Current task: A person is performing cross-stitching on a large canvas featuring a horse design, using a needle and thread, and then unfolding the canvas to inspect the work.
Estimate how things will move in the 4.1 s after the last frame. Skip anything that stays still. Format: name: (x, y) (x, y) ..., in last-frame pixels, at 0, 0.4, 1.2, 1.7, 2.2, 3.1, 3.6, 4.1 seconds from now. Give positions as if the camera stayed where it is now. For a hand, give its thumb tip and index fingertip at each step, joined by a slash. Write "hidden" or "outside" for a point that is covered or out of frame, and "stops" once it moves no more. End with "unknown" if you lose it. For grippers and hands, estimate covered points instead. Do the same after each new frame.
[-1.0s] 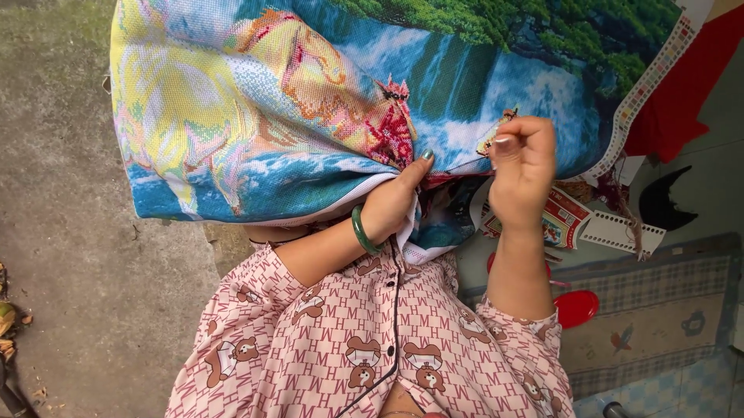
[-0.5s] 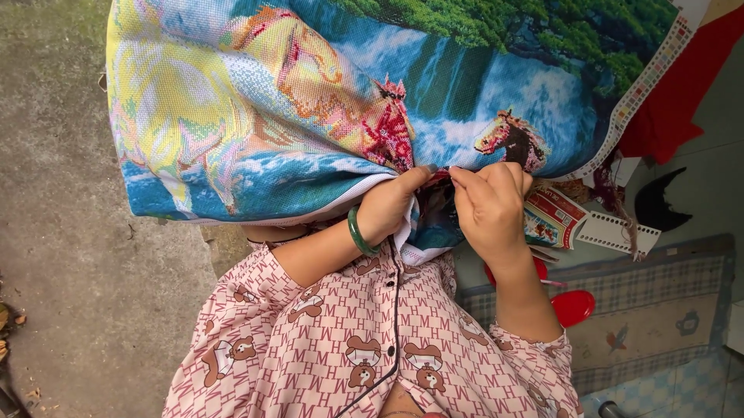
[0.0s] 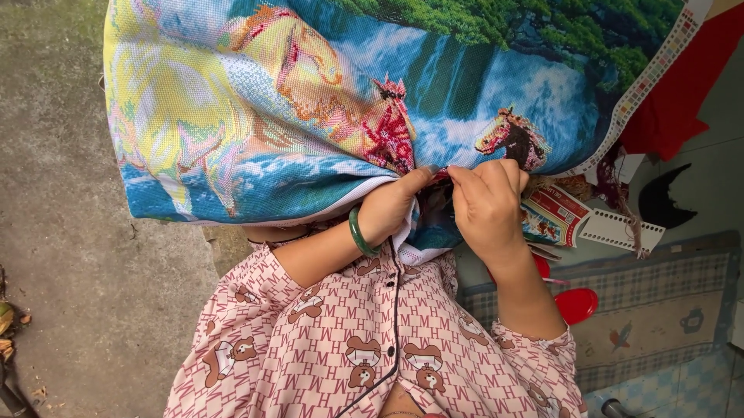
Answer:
needle with dark red thread: (445, 172) (447, 172) (448, 175) (447, 175) (445, 175) (365, 215) (343, 207) (466, 175)
left hand: (456, 162)/(443, 161) (451, 165)/(442, 162) (444, 167)/(434, 158) (445, 168)/(438, 158) (448, 169)/(442, 158) (424, 158)/(385, 190) (381, 170)/(375, 180) (395, 185)/(409, 194)
right hand: (453, 169)/(449, 165) (452, 169)/(451, 168) (450, 167)/(451, 174) (450, 168)/(450, 173) (444, 171)/(454, 168) (366, 202)/(364, 204) (399, 179)/(395, 179) (496, 173)/(499, 168)

